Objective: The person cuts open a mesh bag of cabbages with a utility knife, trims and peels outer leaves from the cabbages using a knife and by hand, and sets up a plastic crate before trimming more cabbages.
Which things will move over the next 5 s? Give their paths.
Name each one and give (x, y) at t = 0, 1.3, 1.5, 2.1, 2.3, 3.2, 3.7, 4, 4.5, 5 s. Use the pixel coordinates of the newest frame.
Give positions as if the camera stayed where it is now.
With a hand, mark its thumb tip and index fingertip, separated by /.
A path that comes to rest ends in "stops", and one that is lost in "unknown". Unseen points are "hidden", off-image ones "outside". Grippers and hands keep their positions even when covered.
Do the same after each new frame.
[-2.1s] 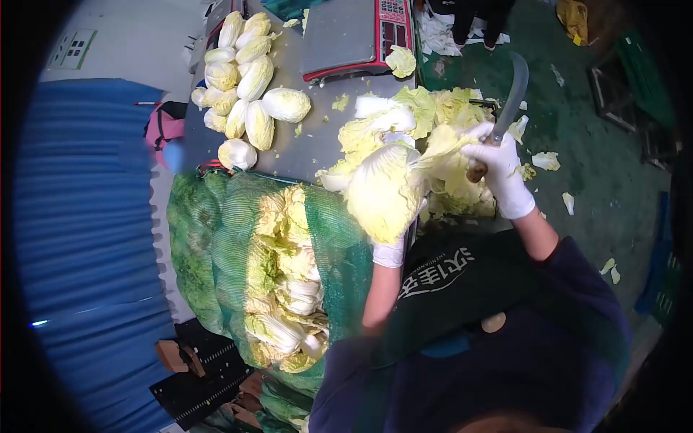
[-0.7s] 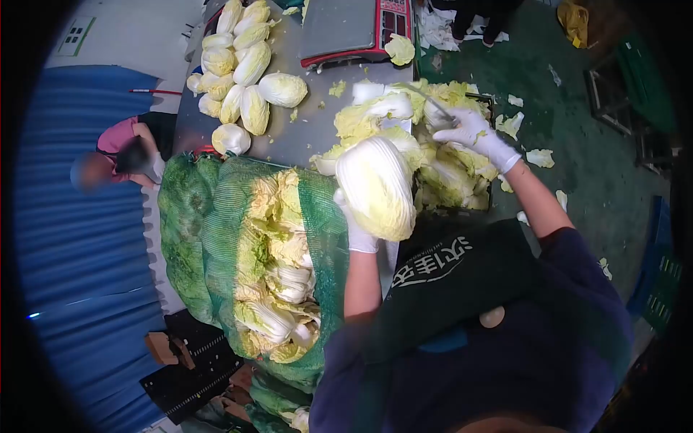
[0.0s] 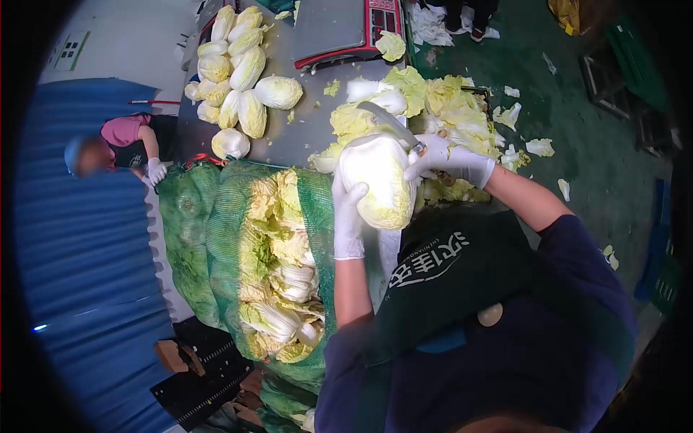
curved knife with wooden handle: (396, 128) (405, 103) (371, 124) (380, 130) (385, 123) (425, 92) (438, 150) (392, 163) (332, 181) (286, 196)
napa cabbage: (378, 181) (360, 200) (371, 185) (378, 185) (379, 198) (386, 190) (339, 163) (307, 131) (240, 68) (235, 59)
left hand: (365, 183)/(357, 154) (357, 184)/(363, 158) (324, 172)/(351, 148) (373, 183)/(354, 154) (362, 189)/(358, 159) (352, 183)/(374, 162) (297, 173)/(316, 147) (260, 138)/(276, 115) (214, 72)/(219, 67) (349, 268)/(347, 263)
right hand: (406, 179)/(402, 165) (426, 136)/(422, 107) (384, 164)/(366, 128) (398, 171)/(377, 144) (402, 162)/(384, 139) (426, 113)/(426, 90) (444, 190)/(441, 178) (472, 161)/(476, 144) (468, 171)/(468, 159) (305, 213)/(297, 205)

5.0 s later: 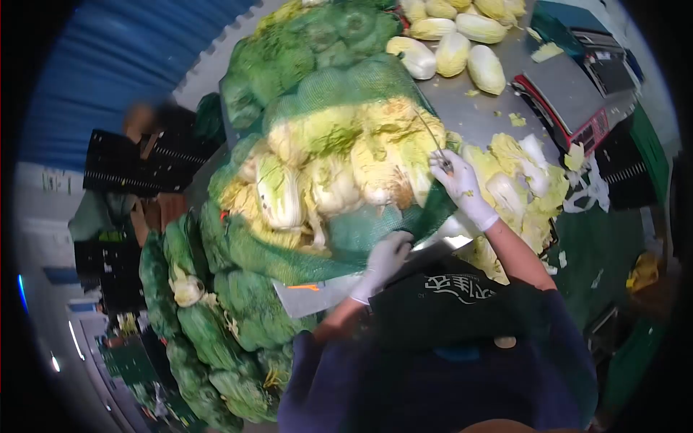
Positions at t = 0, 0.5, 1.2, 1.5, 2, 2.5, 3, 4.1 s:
curved knife with wooden handle: (436, 143) (313, 172) (540, 174) (547, 193) (565, 236) (531, 199) hidden (548, 239)
napa cabbage: (278, 191) (282, 192) (500, 188) (502, 199) (503, 209) (499, 226) (499, 225) (524, 198)
left hand: (403, 241)/(404, 236) (276, 187)/(269, 187) (501, 224)/(484, 182) (512, 217)/(509, 190) (491, 235)/(489, 191) (508, 230)/(503, 210) (491, 242)/(489, 202) (520, 223)/(515, 179)
right hand: (433, 171)/(433, 158) (311, 195)/(313, 189) (516, 213)/(527, 170) (522, 211)/(530, 203) (550, 239)/(558, 238) (524, 214)/(529, 210) (514, 253)/(516, 253) (547, 254)/(548, 260)

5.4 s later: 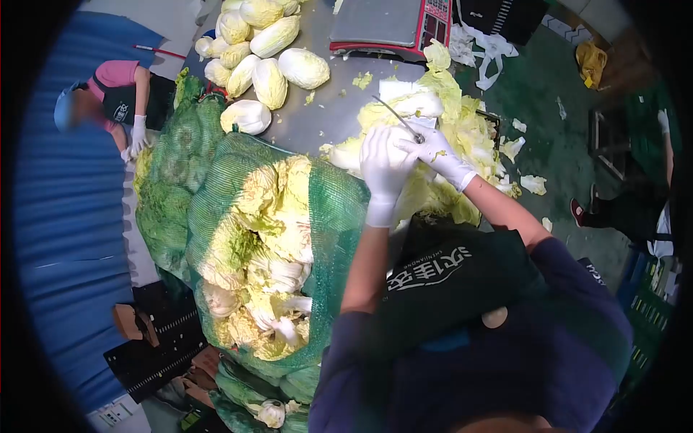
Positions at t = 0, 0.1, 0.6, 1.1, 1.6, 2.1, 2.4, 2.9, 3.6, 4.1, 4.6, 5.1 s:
curved knife with wooden handle: (402, 120) (402, 122) (408, 125) (431, 124) (460, 124) (474, 125) (459, 149) (471, 132) (445, 145) (388, 171) (338, 195) (299, 215)
napa cabbage: (390, 157) (393, 159) (410, 173) (394, 174) (434, 167) (390, 182) (430, 183) (411, 217) (389, 188) (348, 143) (245, 2) hidden
open green mesh bag of cabbages: (275, 254) (275, 254) (275, 254) (275, 254) (275, 254) (275, 254) (275, 254) (275, 254) (275, 254) (275, 254) (275, 254) (270, 267)
left hand: (415, 155)/(386, 127) (414, 161)/(380, 136) (424, 173)/(379, 143) (371, 191)/(361, 170) (370, 189)/(372, 151) (335, 174)/(365, 157) (351, 181)/(360, 155) (361, 185)/(401, 167) (335, 195)/(339, 156) (316, 132)/(364, 120) (274, 53)/(289, 51) (320, 297)/(320, 302)
right hand: (397, 145)/(401, 125) (400, 146)/(403, 127) (404, 144)/(407, 133) (423, 142)/(431, 120) (452, 160)/(436, 151) (464, 139)/(469, 115) (445, 197)/(430, 153) (463, 154)/(464, 126) (437, 187)/(418, 188) (488, 119)/(477, 116) (489, 157)/(491, 154) (315, 238)/(307, 232)

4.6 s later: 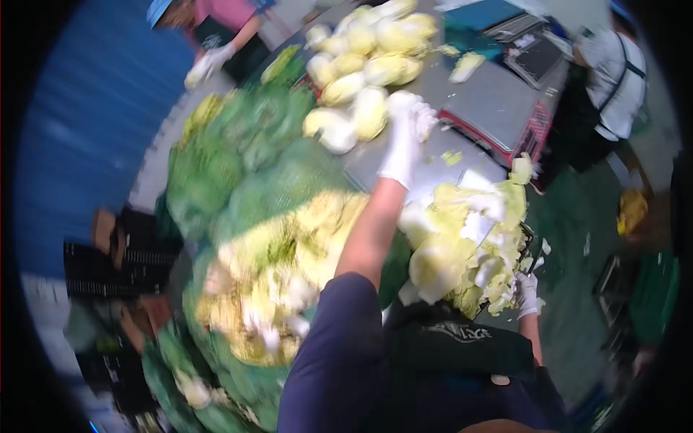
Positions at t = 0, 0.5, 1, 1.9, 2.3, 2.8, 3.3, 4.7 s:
curved knife with wooden handle: (402, 260) (354, 256) (302, 261) (265, 183) (318, 203) (473, 220) hidden hidden
napa cabbage with brown-streaked base: hidden (276, 233) (276, 233) (276, 213) (276, 242) (423, 233) (461, 255) (449, 257)
open green mesh bag of cabbages: (287, 260) (288, 278) (283, 282) (282, 261) stops
left hand: (408, 100)/(417, 104) (320, 328)/(315, 331) (258, 334)/(249, 332) (241, 183)/(245, 191) (265, 259)/(229, 239) (428, 291)/(373, 248) (466, 277)/(460, 235) (463, 276)/(445, 240)
right hand: (517, 271)/(519, 269) (358, 283)/(352, 274) (309, 286)/(304, 278) (269, 214)/(271, 185) (307, 233)/(308, 207) (452, 245)/(443, 240) (480, 274)/(494, 257) (507, 243)/(505, 241)

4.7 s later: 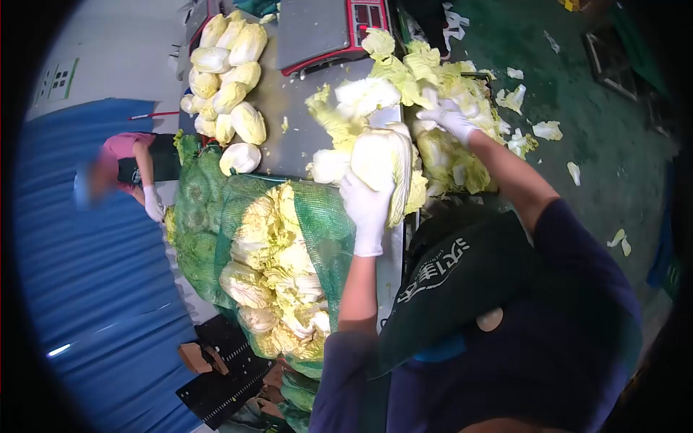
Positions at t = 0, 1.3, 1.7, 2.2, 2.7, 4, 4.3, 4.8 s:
curved knife with wooden handle: hidden (392, 130) (387, 126) (420, 110) (457, 94) (422, 111) (454, 93) (439, 91)
napa cabbage with brown-streaked base: (384, 168) (373, 157) (374, 158) (356, 149) (334, 174) (334, 172) (338, 159) (361, 160)
left hand: (391, 178)/(345, 165) (395, 179)/(347, 160) (390, 181)/(346, 159) (356, 164)/(322, 143) (314, 176)/(308, 163) (341, 189)/(307, 165) (322, 171)/(312, 158) (348, 178)/(327, 146)
right hand: (422, 111)/(425, 110) (415, 136)/(414, 134) (402, 135)/(393, 131) (405, 141)/(378, 111) (461, 121)/(466, 114) (424, 136)/(423, 136) (450, 118)/(448, 116) (376, 138)/(364, 104)

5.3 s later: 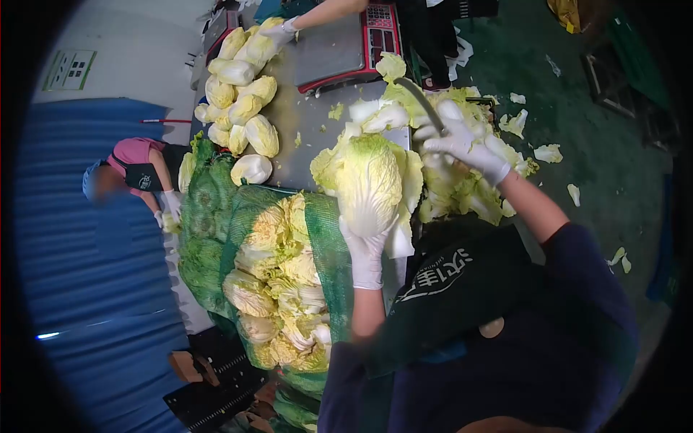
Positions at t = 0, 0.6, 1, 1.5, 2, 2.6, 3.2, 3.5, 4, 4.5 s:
curved knife with wooden handle: (428, 108) (431, 168) (474, 159) (476, 155) (414, 142) (367, 107) (376, 109) (416, 97) hidden hidden
napa cabbage with brown-streaked base: (368, 186) (405, 214) (414, 213) (407, 189) (379, 154) (364, 158) (371, 166) (351, 172) (267, 106) hidden
left hand: (341, 211)/(362, 191) (402, 227)/(399, 189) (417, 230)/(410, 186) (423, 208)/(379, 177) (398, 162)/(350, 146) (346, 175)/(359, 160) (361, 185)/(363, 165) (333, 176)/(350, 160) (247, 114)/(262, 99) (322, 144)/(316, 143)
right hand: (425, 146)/(421, 124) (446, 175)/(434, 156) (481, 170)/(478, 166) (489, 170)/(488, 165) (415, 175)/(408, 161) (369, 142)/(371, 127) (379, 156)/(379, 143) (401, 165)/(395, 144) (506, 155)/(508, 149) (655, 151)/(650, 133)

